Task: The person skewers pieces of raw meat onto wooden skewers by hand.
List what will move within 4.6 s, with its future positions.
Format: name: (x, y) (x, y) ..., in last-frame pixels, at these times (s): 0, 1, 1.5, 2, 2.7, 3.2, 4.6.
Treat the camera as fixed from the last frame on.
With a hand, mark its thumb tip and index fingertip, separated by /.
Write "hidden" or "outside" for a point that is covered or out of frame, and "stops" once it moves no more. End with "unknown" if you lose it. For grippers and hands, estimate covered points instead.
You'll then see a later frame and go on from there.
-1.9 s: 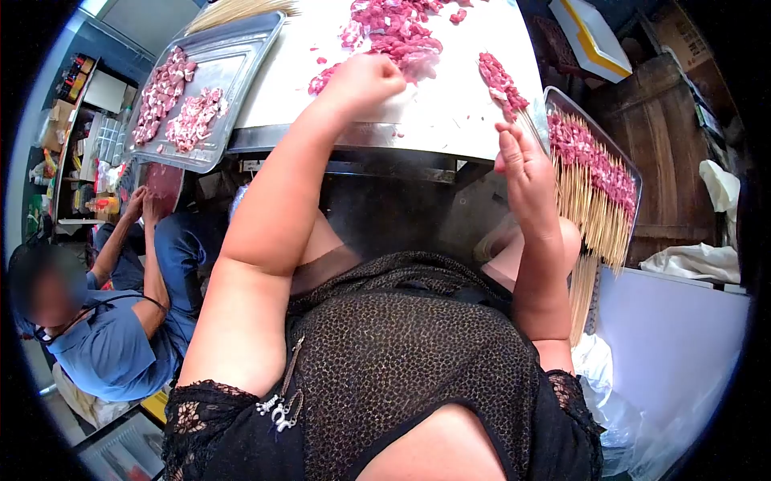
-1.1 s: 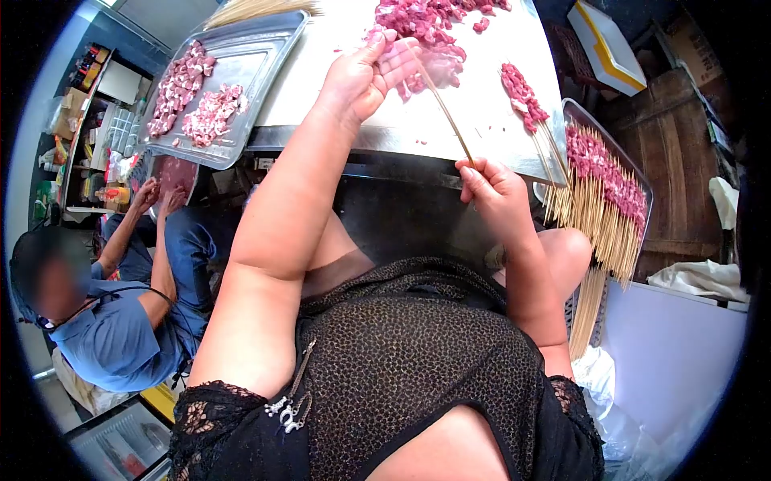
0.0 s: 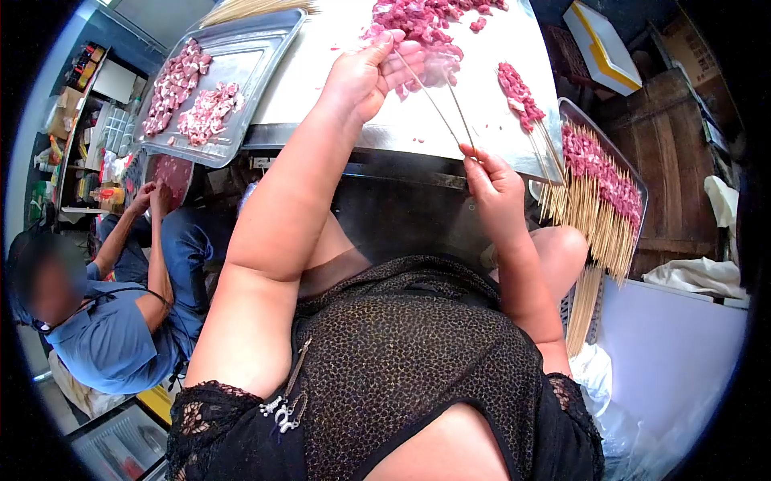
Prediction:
wooden skewer: (430, 100) (443, 110) (444, 106) (444, 80) (438, 92) (440, 90) (417, 96)
wooden skewer: (459, 109) (462, 111) (466, 104) (474, 86) (465, 96) (469, 96) (442, 101)
piece of raw meat: (392, 38) (409, 51) (426, 64) (452, 101) (445, 105) (448, 104) (427, 109)
left hand: (389, 35)/(403, 38) (398, 49)/(415, 47) (421, 59)/(437, 63) (454, 90)/(461, 97) (363, 49)/(361, 48) (364, 31)/(365, 30) (371, 34)/(374, 26)

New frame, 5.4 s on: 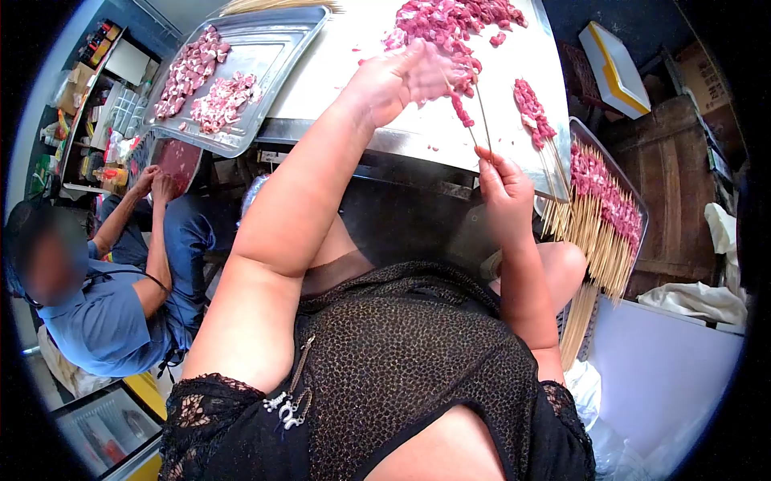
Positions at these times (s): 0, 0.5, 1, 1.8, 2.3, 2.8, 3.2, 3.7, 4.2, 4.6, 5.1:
wooden skewer: (457, 102) (452, 105) (450, 103) (487, 89) (466, 100) (437, 107) (442, 107) (440, 103) (440, 103) (444, 100) (444, 89)
wooden skewer: (482, 107) (478, 118) (477, 109) (516, 92) (494, 105) (467, 116) (472, 115) (471, 113) (467, 110) (476, 113) (475, 106)
piece of raw meat: (461, 112) (459, 119) (454, 112) (492, 103) (472, 114) (448, 123) (452, 121) (449, 118) (446, 113) (451, 111) (450, 103)
left hand: (423, 47)/(443, 57) (417, 43)/(430, 42) (424, 44)/(437, 46) (401, 83)/(401, 74) (390, 40)/(405, 49) (397, 45)/(403, 43) (407, 45)/(414, 45) (403, 40)/(417, 42) (403, 40)/(419, 42) (407, 39)/(423, 37) (424, 53)/(439, 49)
right hand: (484, 163)/(479, 151) (481, 171)/(477, 158) (475, 164)/(465, 152) (504, 157)/(497, 143) (492, 164)/(482, 152) (476, 175)/(468, 164) (478, 170)/(471, 160) (475, 169)/(467, 158) (467, 162)/(461, 151) (472, 161)/(463, 149) (469, 149)/(458, 139)

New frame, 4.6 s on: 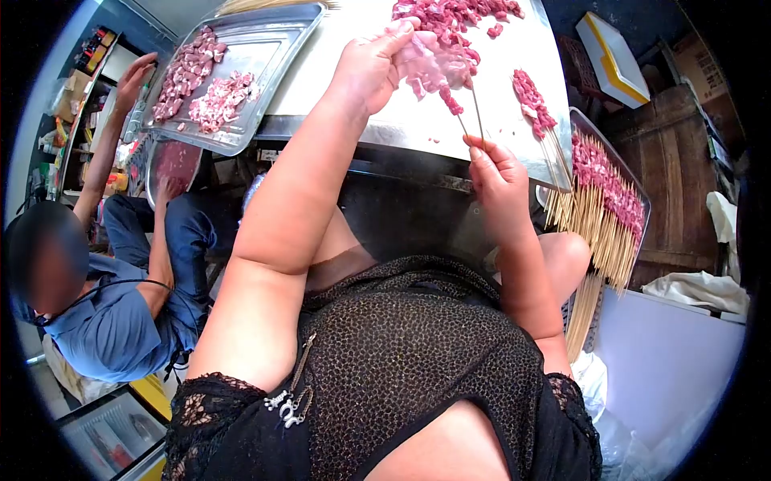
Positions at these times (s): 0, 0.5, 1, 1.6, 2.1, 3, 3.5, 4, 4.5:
wooden skewer: (443, 91) (443, 80) (432, 98) (531, 122) (524, 122) stops
wooden skewer: (476, 103) (475, 96) (454, 112) (480, 120) (501, 126) (455, 102) (458, 101) (455, 104) (452, 98)
left hand: (404, 31)/(420, 29) (422, 45)/(437, 41) (421, 42)/(437, 49) (441, 65)/(434, 65) (409, 97)/(398, 100) (422, 46)/(436, 50) (427, 48)/(443, 53) (435, 52)/(452, 58) (422, 44)/(437, 45)
right hand: (474, 152)/(465, 140) (471, 140)/(459, 130) (460, 156)/(452, 147) (568, 165)/(572, 156) (511, 163)/(505, 159) (486, 160)/(482, 139) (485, 152)/(482, 132) (473, 155)/(460, 140) (477, 154)/(470, 136)

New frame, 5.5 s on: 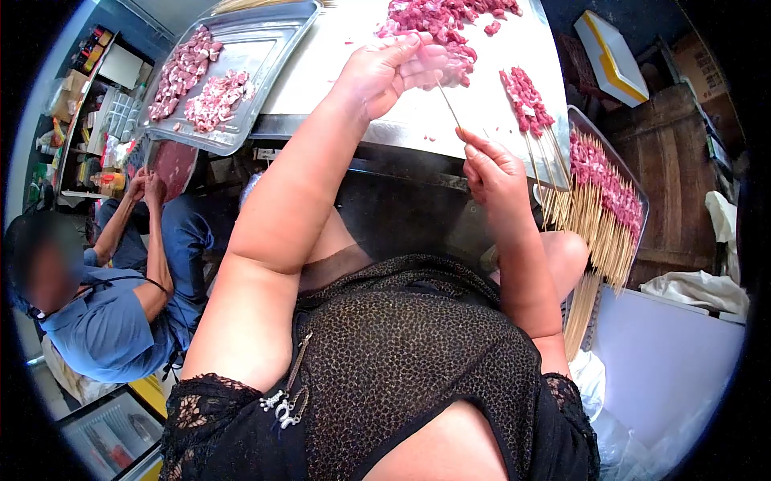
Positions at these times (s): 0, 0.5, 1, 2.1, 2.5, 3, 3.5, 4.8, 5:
wooden skewer: (445, 95) (443, 96) (446, 87) (427, 90) (469, 94) (468, 67) (481, 76) (487, 87) (484, 89)
piece of raw meat: (422, 38) (422, 42) (431, 43) (414, 48) (479, 109) (474, 80) (485, 90) (491, 97) (488, 99)
left hand: (412, 36)/(429, 40) (416, 40)/(433, 44) (424, 47)/(442, 45) (406, 47)/(425, 48) (471, 98)/(484, 107) (398, 35)/(393, 38) (406, 61)/(411, 52) (424, 91)/(425, 87) (423, 92)/(415, 89)
right hand: (470, 149)/(458, 133) (460, 146)/(453, 127) (464, 139)/(453, 121) (446, 137)/(436, 121) (481, 136)/(470, 132) (493, 133)/(483, 123) (499, 145)/(490, 130) (506, 152)/(497, 138) (503, 156)/(494, 143)

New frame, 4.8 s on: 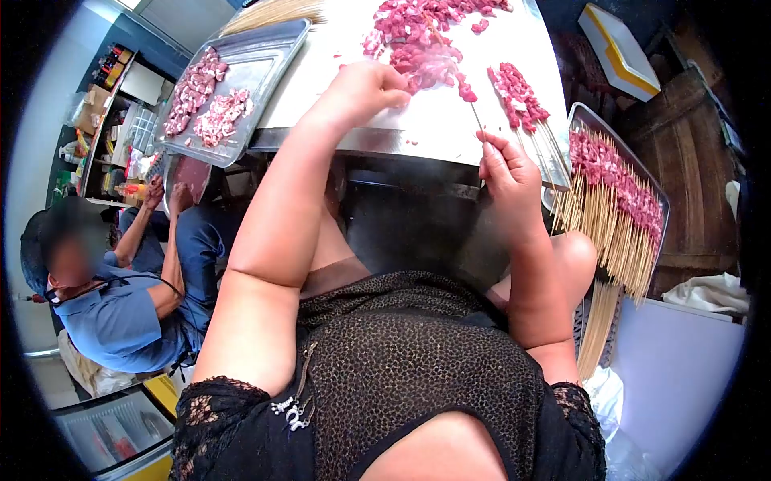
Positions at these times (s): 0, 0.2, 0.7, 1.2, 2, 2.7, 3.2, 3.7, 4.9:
wooden skewer: (461, 82) (458, 84) (429, 92) (414, 96) (431, 96) (422, 96) (434, 84) (483, 69) (434, 90)
piece of raw meat: (466, 91) (463, 94) (440, 104) (430, 113) (444, 111) (434, 110) (444, 97) (487, 84) (444, 104)
left hand: (401, 95)/(403, 90) (402, 95)/(396, 94) (360, 41)/(386, 41) (357, 36)/(371, 33) (387, 47)/(409, 49) (369, 44)/(390, 43) (415, 58)/(434, 60) (394, 73)/(385, 74) (369, 51)/(382, 48)
right hand: (488, 148)/(479, 135) (485, 153)/(476, 141) (470, 160)/(464, 142) (465, 163)/(458, 146) (476, 160)/(470, 144) (465, 159)/(459, 145) (469, 151)/(459, 136) (501, 143)/(494, 126) (470, 160)/(461, 144)

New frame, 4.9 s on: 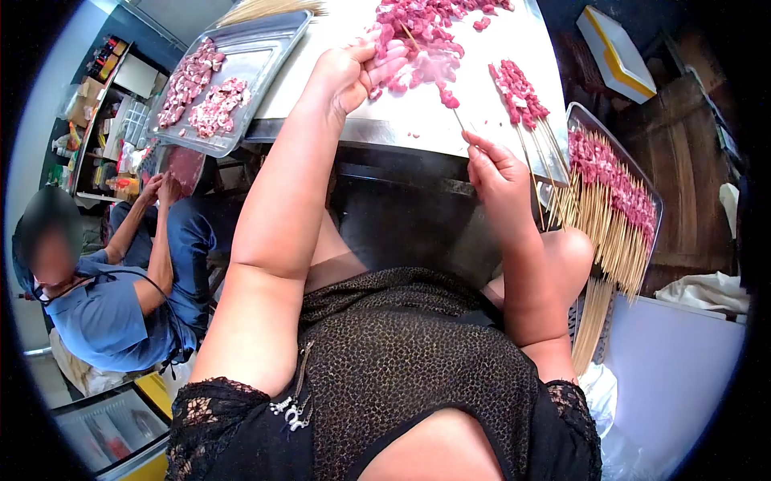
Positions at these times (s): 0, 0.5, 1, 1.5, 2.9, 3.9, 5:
wooden skewer: (438, 83) (419, 90) (422, 88) (424, 83) (421, 75) (434, 100) hidden
small bunch of meat skewers: (526, 109) (526, 109) (526, 109) (526, 109) (526, 109) (526, 109) (556, 114)
piece of raw meat: (448, 97) (433, 109) (435, 105) (440, 102) (430, 86) (439, 111) hidden
left hand: (374, 42)/(386, 40) (369, 31)/(370, 19) (376, 32)/(378, 23) (362, 22)/(381, 20) (399, 41)/(423, 43) (414, 40)/(439, 49) (482, 85)/(484, 78)
right hand: (473, 154)/(464, 138) (464, 161)/(456, 146) (463, 157)/(456, 141) (472, 153)/(467, 136) (459, 152)/(449, 135) (461, 176)/(455, 159) (592, 198)/(592, 194)

